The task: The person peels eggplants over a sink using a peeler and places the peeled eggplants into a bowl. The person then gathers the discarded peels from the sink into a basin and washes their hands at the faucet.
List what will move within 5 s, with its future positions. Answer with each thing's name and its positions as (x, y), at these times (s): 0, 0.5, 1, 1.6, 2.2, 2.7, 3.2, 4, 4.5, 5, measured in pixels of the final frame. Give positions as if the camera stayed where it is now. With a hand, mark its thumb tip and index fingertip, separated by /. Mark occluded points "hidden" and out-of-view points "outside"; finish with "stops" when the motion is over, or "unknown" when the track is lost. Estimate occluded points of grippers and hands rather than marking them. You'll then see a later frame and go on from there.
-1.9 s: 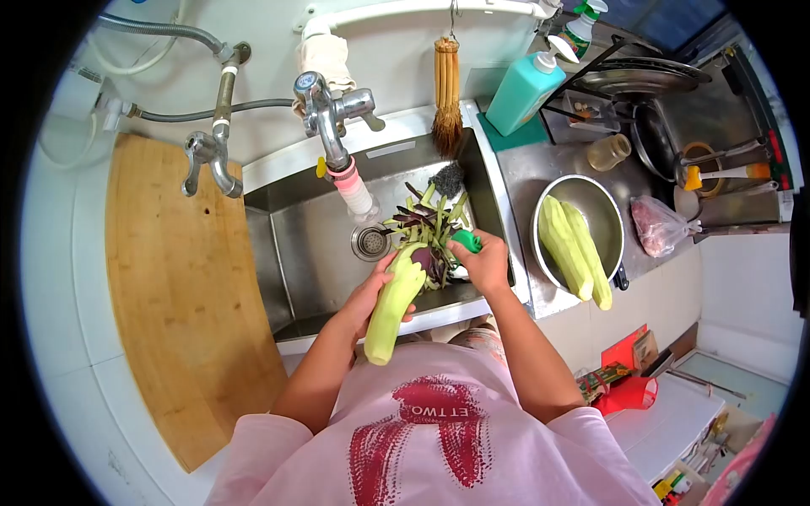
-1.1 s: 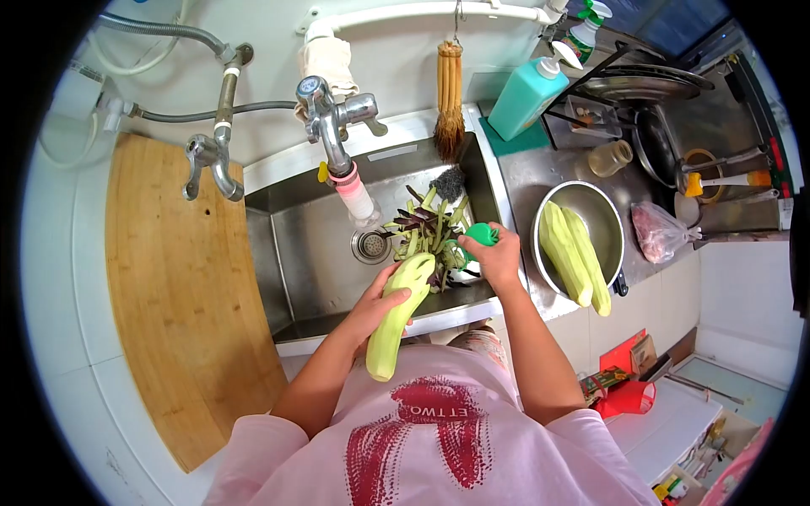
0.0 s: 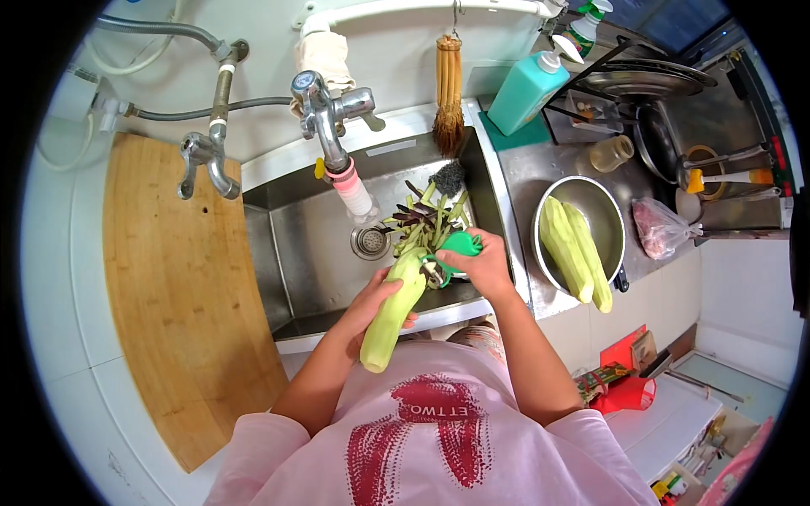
green peeler: (454, 250) (462, 240) (465, 242) (464, 240) (453, 249) (455, 241) (457, 251) (441, 266) (459, 239) (436, 262)
left hand: (401, 282)/(401, 267) (392, 281)/(406, 272) (419, 293)/(409, 262) (421, 311)/(411, 268) (408, 296)/(412, 272) (415, 306)/(405, 272) (409, 301)/(409, 273) (406, 290)/(417, 280) (389, 276)/(417, 295) (394, 268)/(419, 286)
right hand: (442, 254)/(450, 250) (453, 243)/(463, 243) (451, 247)/(459, 244) (451, 243)/(460, 241) (437, 256)/(445, 250) (443, 241)/(451, 239) (443, 255)/(451, 247) (426, 277)/(433, 269) (443, 249)/(450, 245) (425, 270)/(432, 261)

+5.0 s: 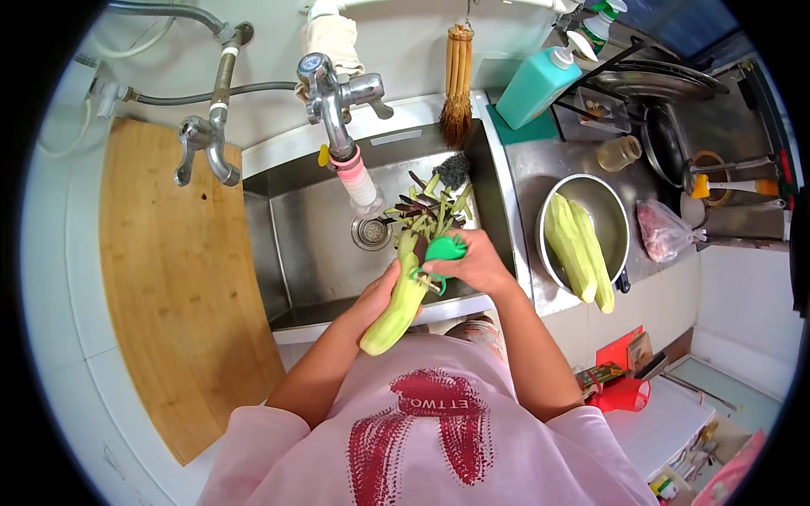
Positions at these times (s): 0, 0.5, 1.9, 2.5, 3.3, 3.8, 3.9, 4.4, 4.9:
peeled eggplant: (400, 302) (406, 320) (402, 304) (401, 306) (400, 290) (398, 298) stops
green peeler: (440, 256) (477, 226) (475, 215) (443, 247) (470, 226) (440, 249) (445, 245) (464, 230) (467, 229)
left hand: (396, 260)/(421, 279) (401, 284)/(428, 306) (404, 273)/(406, 260) (405, 273)/(412, 262) (390, 262)/(415, 278) (390, 258)/(417, 280) (389, 260)/(415, 281) (382, 271)/(409, 279) (392, 256)/(414, 277)
right hand: (429, 264)/(436, 254) (460, 236)/(467, 229) (459, 218)/(471, 219) (429, 256)/(436, 248) (453, 224)/(461, 225) (425, 256)/(437, 250) (430, 251)/(440, 245) (448, 240)/(458, 236) unknown

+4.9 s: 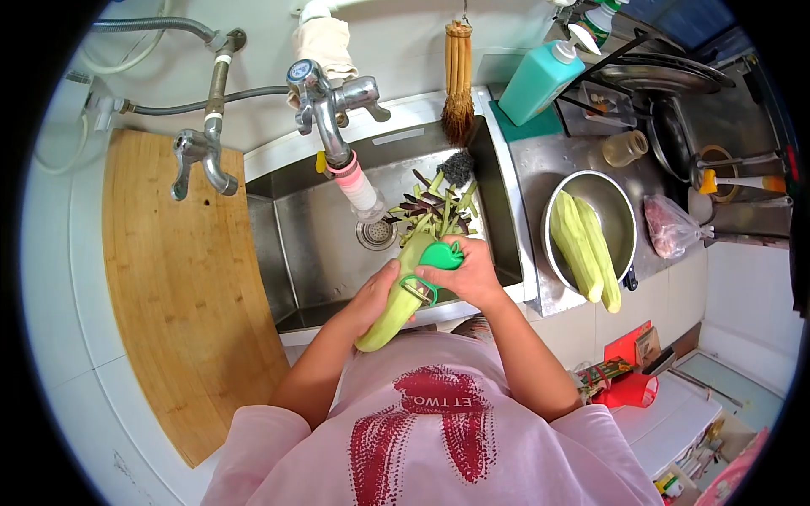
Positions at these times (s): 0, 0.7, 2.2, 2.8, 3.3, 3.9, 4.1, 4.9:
peeled eggplant: (399, 300) (398, 299) (406, 300) (398, 304) (413, 290) (391, 286) (399, 273) (408, 282)
green peeler: (471, 230) (475, 229) (472, 240) (476, 237) (467, 243) (483, 248) (476, 245) (471, 252)
left hand: (395, 259)/(418, 279) (388, 266)/(407, 286) (415, 305)/(419, 276) (392, 299)/(419, 273) (426, 316)/(418, 273) (420, 304)/(423, 273) (420, 297)/(426, 278) (427, 310)/(407, 260)

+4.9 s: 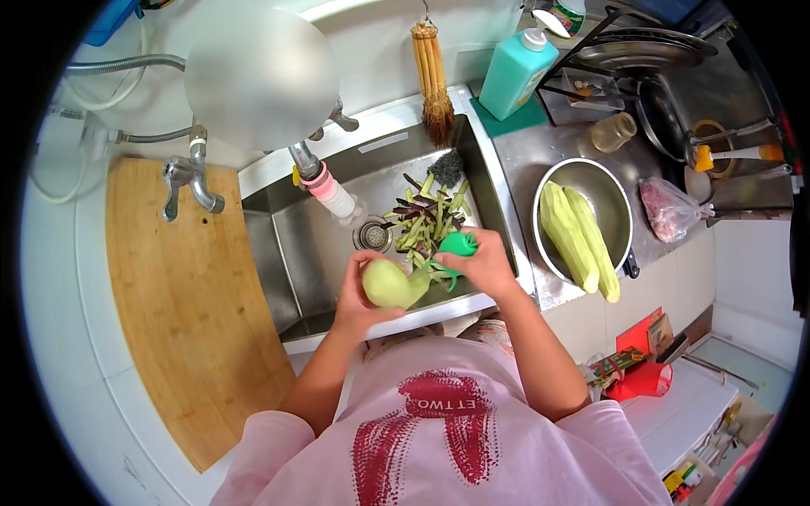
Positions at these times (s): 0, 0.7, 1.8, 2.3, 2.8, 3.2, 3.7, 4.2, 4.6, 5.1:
peeled eggplant: (391, 285) (471, 276) (558, 188) stops
green peeler: (453, 250) (563, 249) (724, 295) (768, 303) (791, 259) hidden hidden hidden hidden hidden
left hand: (410, 310)/(387, 262) (485, 226)/(486, 224) (723, 298)/(719, 295) (771, 300)/(768, 298) (793, 255)/(791, 256) unknown
right hand: (442, 255)/(449, 251) (557, 241)/(555, 232) (727, 298)/(725, 295) (767, 318)/(769, 313) (790, 267)/(789, 265) unknown

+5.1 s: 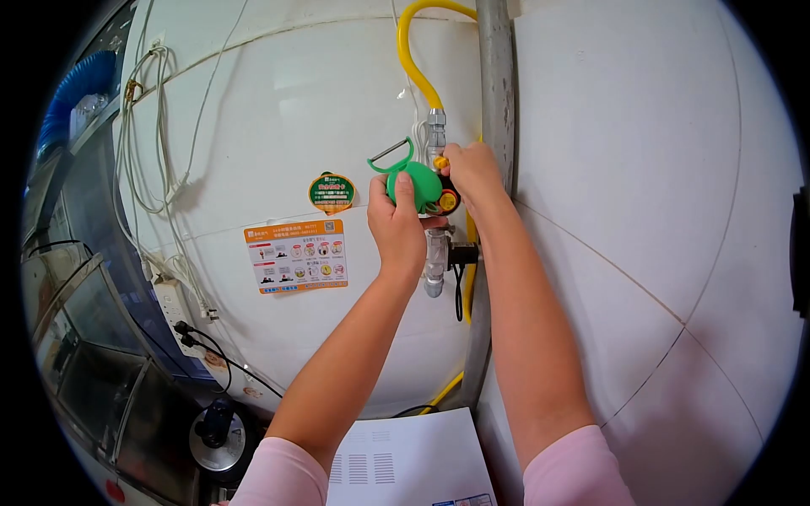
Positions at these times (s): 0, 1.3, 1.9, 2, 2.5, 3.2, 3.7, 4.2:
green peeler: (409, 181) outside hidden hidden hidden hidden hidden hidden
left hand: (402, 170)/(412, 181) outside unknown
right hand: (449, 151)/(449, 164) outside unknown

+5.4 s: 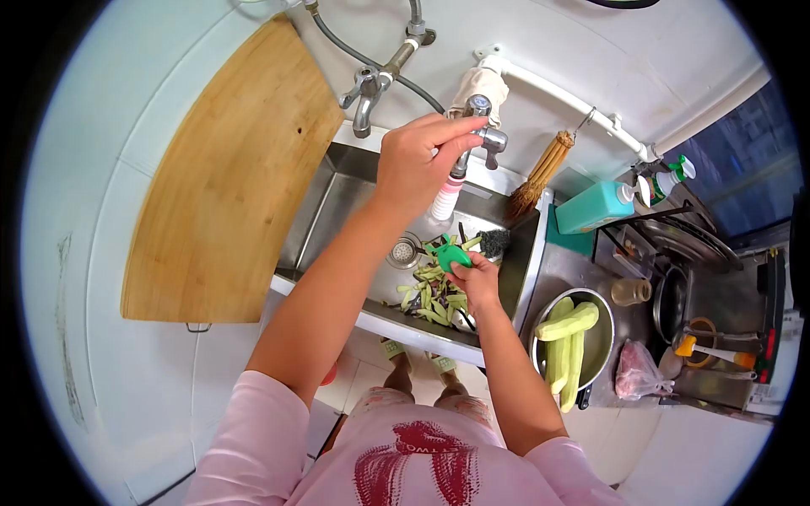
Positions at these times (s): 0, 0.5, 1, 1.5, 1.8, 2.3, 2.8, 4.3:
green peeler: (449, 256) (446, 253) (479, 273) (597, 349) (586, 344) stops
red plastic basin: (329, 374) (329, 374) (329, 374) (329, 374) (329, 374) (329, 374) (316, 368) (375, 232)
left hand: (470, 142)/(477, 120) (496, 146)/(496, 130) (467, 138)/(472, 114) (528, 338)/(533, 335) (430, 377)/(427, 375) (334, 401)/(336, 398) (323, 376)/(326, 374) (339, 249)/(343, 245)
right hand: (452, 264)/(454, 256) (445, 260)/(444, 254) (491, 281)/(495, 274) (604, 354)/(613, 346) (435, 376)/(430, 371) (336, 399)/(334, 397) (344, 373)/(342, 371) (450, 279)/(479, 261)

